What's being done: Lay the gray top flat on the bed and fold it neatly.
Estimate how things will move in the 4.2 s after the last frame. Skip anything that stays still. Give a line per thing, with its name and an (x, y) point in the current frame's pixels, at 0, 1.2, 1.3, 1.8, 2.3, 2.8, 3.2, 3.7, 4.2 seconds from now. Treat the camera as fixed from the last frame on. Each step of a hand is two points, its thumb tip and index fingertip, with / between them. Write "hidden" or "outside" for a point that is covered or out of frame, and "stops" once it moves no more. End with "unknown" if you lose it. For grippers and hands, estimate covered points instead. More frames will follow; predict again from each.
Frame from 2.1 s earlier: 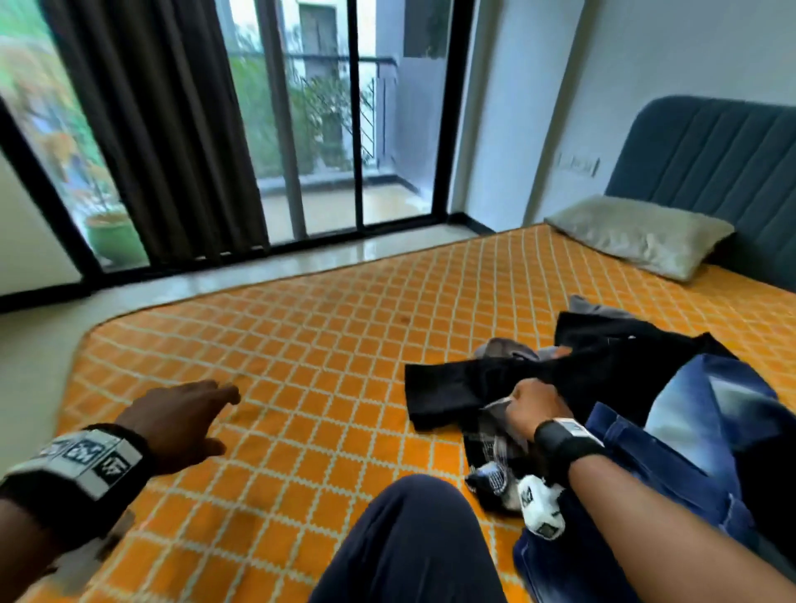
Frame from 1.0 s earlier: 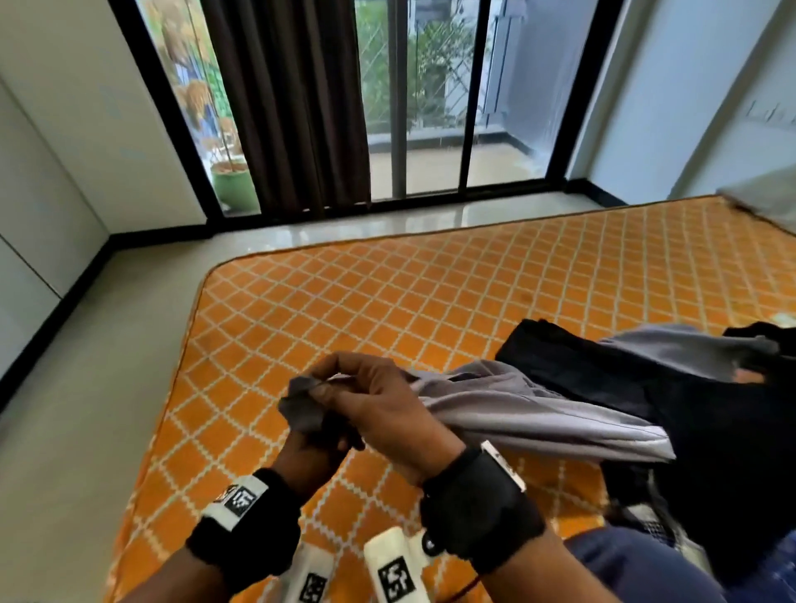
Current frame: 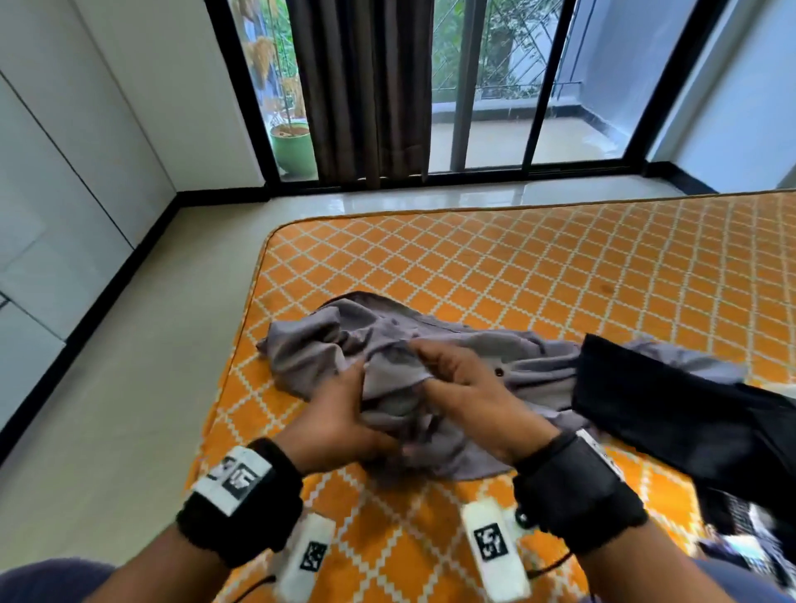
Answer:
gray short-sleeved top: (410, 379) (378, 378) (385, 371) (383, 361) (380, 367) (365, 364) (359, 353) (167, 427) (159, 434)
left hand: (407, 445)/(404, 369) (406, 438)/(414, 407) (406, 444)/(420, 376) (354, 389)/(342, 310) (341, 354)/(352, 336) (272, 311)/(278, 311) (259, 294)/(234, 338) outside/(7, 153) unknown
right hand: (408, 386)/(386, 363) (466, 383)/(480, 384) (453, 418)/(460, 375) (470, 368)/(456, 376) (438, 365)/(439, 342) (457, 383)/(466, 333) (445, 345)/(450, 366) (379, 311)/(389, 337) (275, 461)/(287, 432)

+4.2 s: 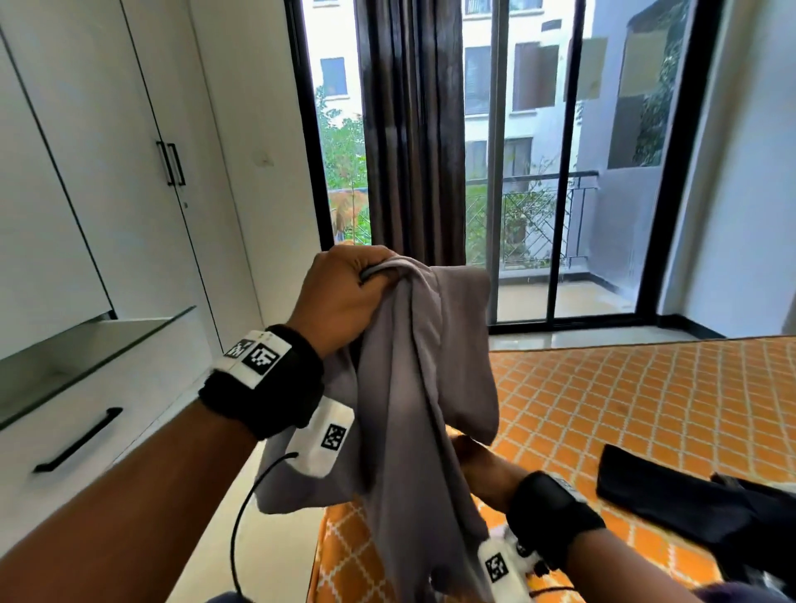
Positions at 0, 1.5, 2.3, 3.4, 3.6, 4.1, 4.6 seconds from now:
gray short-sleeved top: (404, 410) (437, 376) (449, 392) (469, 401) (479, 417) (461, 403) (465, 413)
left hand: (397, 264)/(416, 267) (335, 218)/(327, 233) (317, 216)/(316, 234) (304, 318)/(303, 322) (315, 365)/(292, 365) (427, 428)/(413, 388) (410, 481)/(409, 480)
right hand: (420, 460)/(417, 458) (542, 329)/(566, 289) (551, 294)/(559, 284) (666, 274)/(625, 268) (668, 327)/(635, 324) (508, 384)/(511, 369) (501, 525)/(506, 483)

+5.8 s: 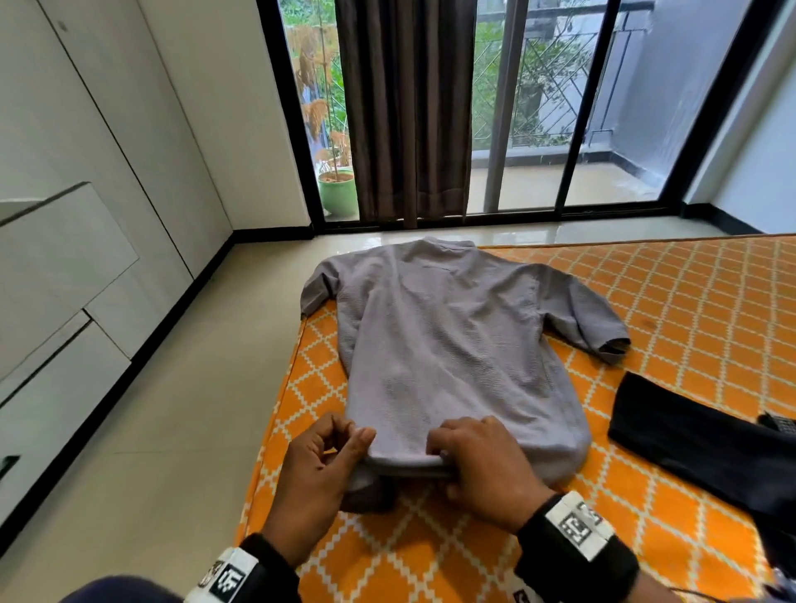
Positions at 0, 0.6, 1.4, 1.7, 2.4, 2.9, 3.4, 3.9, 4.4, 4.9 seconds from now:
gray short-sleeved top: (448, 358) (441, 366) (449, 357) (441, 363) (443, 373) (439, 369) (439, 362) (447, 402) (454, 399) (486, 363)
left hand: (371, 432)/(359, 449) (416, 523)/(388, 451) (373, 409)/(383, 401) (371, 482)/(346, 415) (432, 559)/(398, 487) (249, 457)/(257, 438) (225, 441)/(242, 417) (277, 502)/(281, 463) (599, 544)/(555, 447) (498, 354)/(523, 351)
right hand: (444, 479)/(430, 456) (505, 401)/(497, 394) (566, 377)/(575, 370) (537, 378)/(568, 345) (559, 374)/(575, 374) (630, 418)/(603, 405) (658, 388)/(650, 381) (638, 441)/(636, 450) (583, 418)/(622, 428) (507, 455)/(504, 442)

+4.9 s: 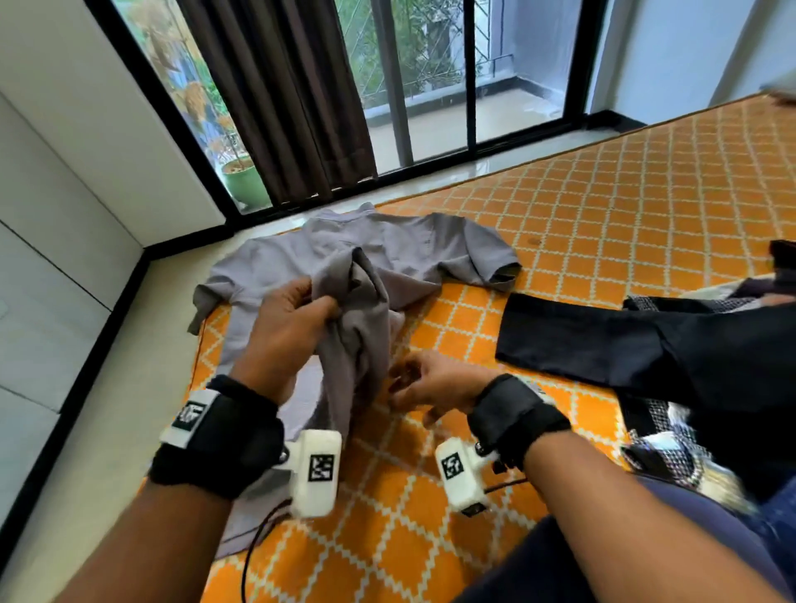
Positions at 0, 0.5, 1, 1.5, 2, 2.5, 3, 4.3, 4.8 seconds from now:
gray short-sleeved top: (342, 323) (343, 335) (347, 348) (345, 366) (355, 362) (336, 375) (312, 388) (328, 398) (339, 401)
left hand: (336, 312)/(354, 303) (344, 302)/(372, 270) (367, 286)/(384, 263) (393, 308)/(411, 289) (387, 401)/(395, 396) (213, 517)/(181, 510) (303, 546)/(267, 523) (335, 566)/(323, 566) (474, 542)/(493, 526)
right hand: (387, 402)/(387, 391) (388, 439)/(381, 431) (352, 442)/(351, 435) (392, 515)/(389, 483) (481, 349)/(502, 363) (495, 401)/(495, 373) (377, 528)/(401, 479) (408, 477)/(402, 476) (484, 403)/(500, 369)

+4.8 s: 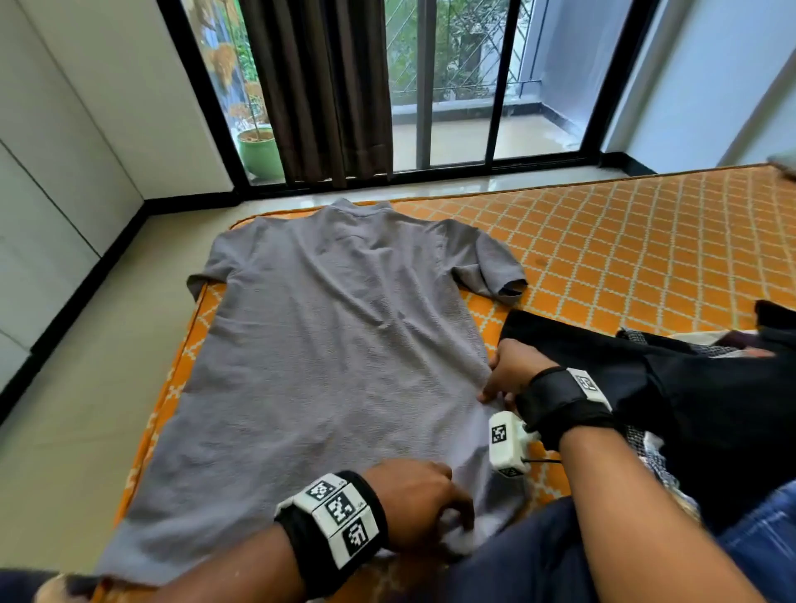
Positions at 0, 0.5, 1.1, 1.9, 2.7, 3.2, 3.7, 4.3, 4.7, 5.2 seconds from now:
gray short-sleeved top: (342, 379) (365, 333) (359, 301) (355, 301) (355, 330) (368, 338) (368, 338) (374, 311) stops
left hand: (454, 531)/(472, 520) (459, 346)/(465, 344) (533, 266)/(524, 265) (572, 260)/(561, 244) (500, 258)/(495, 233) (306, 272)/(293, 267) (223, 276)/(220, 272) (207, 242)/(210, 248) (281, 302)/(288, 285) (264, 307)/(260, 287)
right hand: (477, 405)/(496, 376) (481, 352)/(504, 342) (539, 336)/(542, 328) (528, 334)/(537, 327) (510, 333)/(509, 328) (428, 368)/(447, 318) (287, 311)/(312, 270) (233, 321)/(242, 282) (318, 220)/(325, 232) (332, 270)/(345, 254)

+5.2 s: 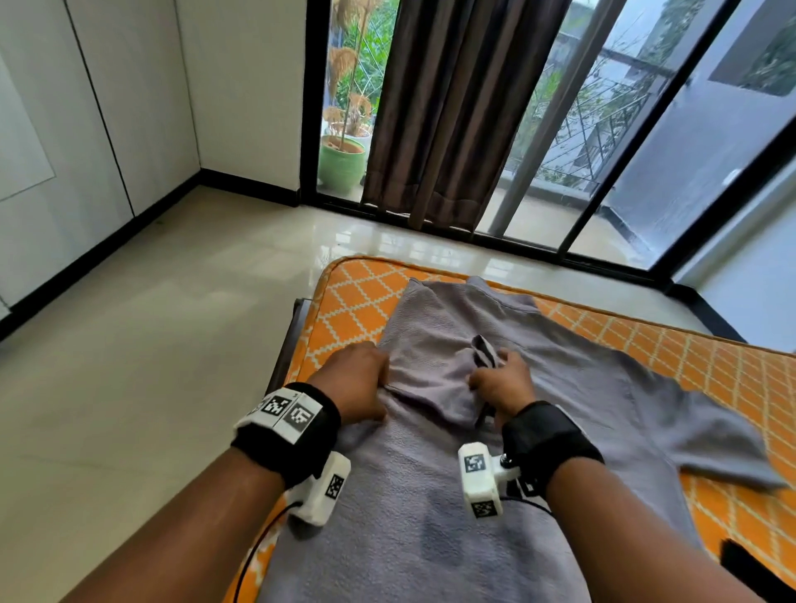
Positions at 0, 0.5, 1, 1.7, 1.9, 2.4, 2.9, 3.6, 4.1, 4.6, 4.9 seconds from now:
gray short-sleeved top: (491, 441) (487, 465) (450, 455) (520, 468) (520, 468) (505, 457) (522, 456) (478, 496) (478, 496) (478, 496) (478, 483)
left hand: (385, 419)/(382, 382) (388, 421)/(379, 379) (378, 420)/(372, 377) (452, 443)/(448, 374) (585, 531)/(561, 430) outside/(690, 528) outside/(667, 504) outside/(659, 585) outside/(665, 541) (690, 485)/(660, 463) (696, 469)/(663, 449)
right hand: (468, 380)/(483, 358) (438, 308)/(451, 296) (403, 277)/(409, 274) (524, 379)/(540, 341) (667, 415)/(692, 403) (718, 458)/(736, 472) (652, 374)/(656, 345) (628, 490)/(627, 450) outside outside outside

